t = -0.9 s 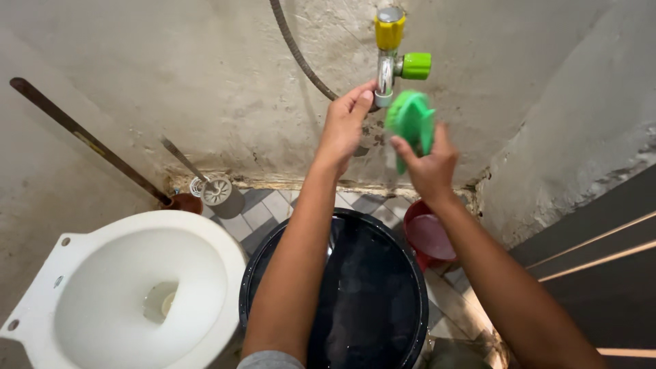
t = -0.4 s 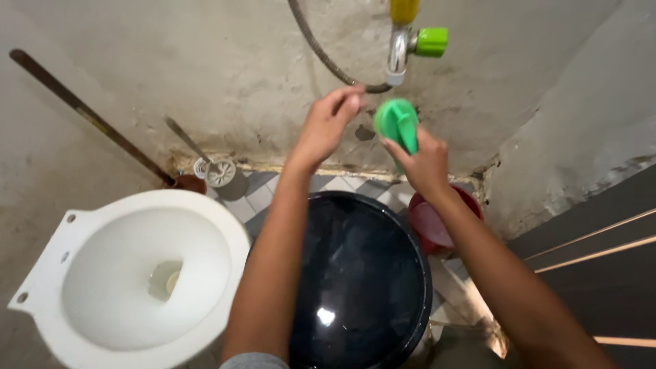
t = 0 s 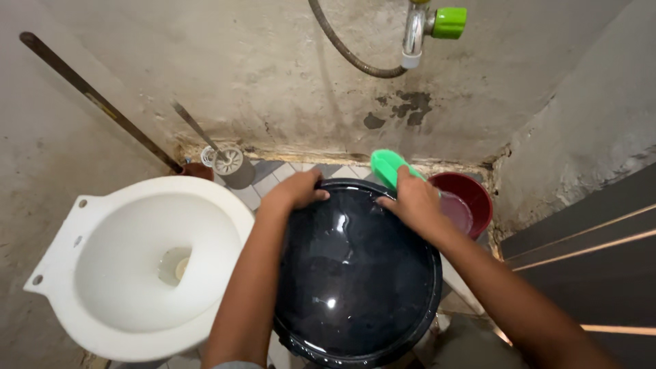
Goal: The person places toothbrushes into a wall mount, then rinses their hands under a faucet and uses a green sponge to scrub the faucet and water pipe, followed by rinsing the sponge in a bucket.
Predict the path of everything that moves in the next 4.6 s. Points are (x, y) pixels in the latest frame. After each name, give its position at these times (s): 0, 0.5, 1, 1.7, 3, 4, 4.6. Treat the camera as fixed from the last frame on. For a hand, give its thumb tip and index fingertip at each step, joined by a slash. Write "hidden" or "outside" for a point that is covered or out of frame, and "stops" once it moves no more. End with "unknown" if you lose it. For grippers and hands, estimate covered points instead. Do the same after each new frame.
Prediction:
green scrub brush: (395, 170) (394, 156) (390, 130) (373, 96) (436, 132) (384, 154) (398, 192)
black plastic bucket: (356, 273) (356, 252) (356, 219) (377, 192) (378, 193) (383, 202) (383, 202)
left hand: (327, 195)/(319, 183) (323, 182)/(310, 179) (323, 151)/(309, 149) (324, 137)/(310, 145) (304, 182)/(293, 181) (346, 146)/(345, 135) (374, 186)/(361, 185)
right hand: (377, 203)/(401, 178) (368, 183)/(387, 161) (366, 156)/(383, 134) (363, 126)/(369, 106) (423, 149)/(444, 139) (384, 190)/(382, 176) (391, 219)/(400, 208)

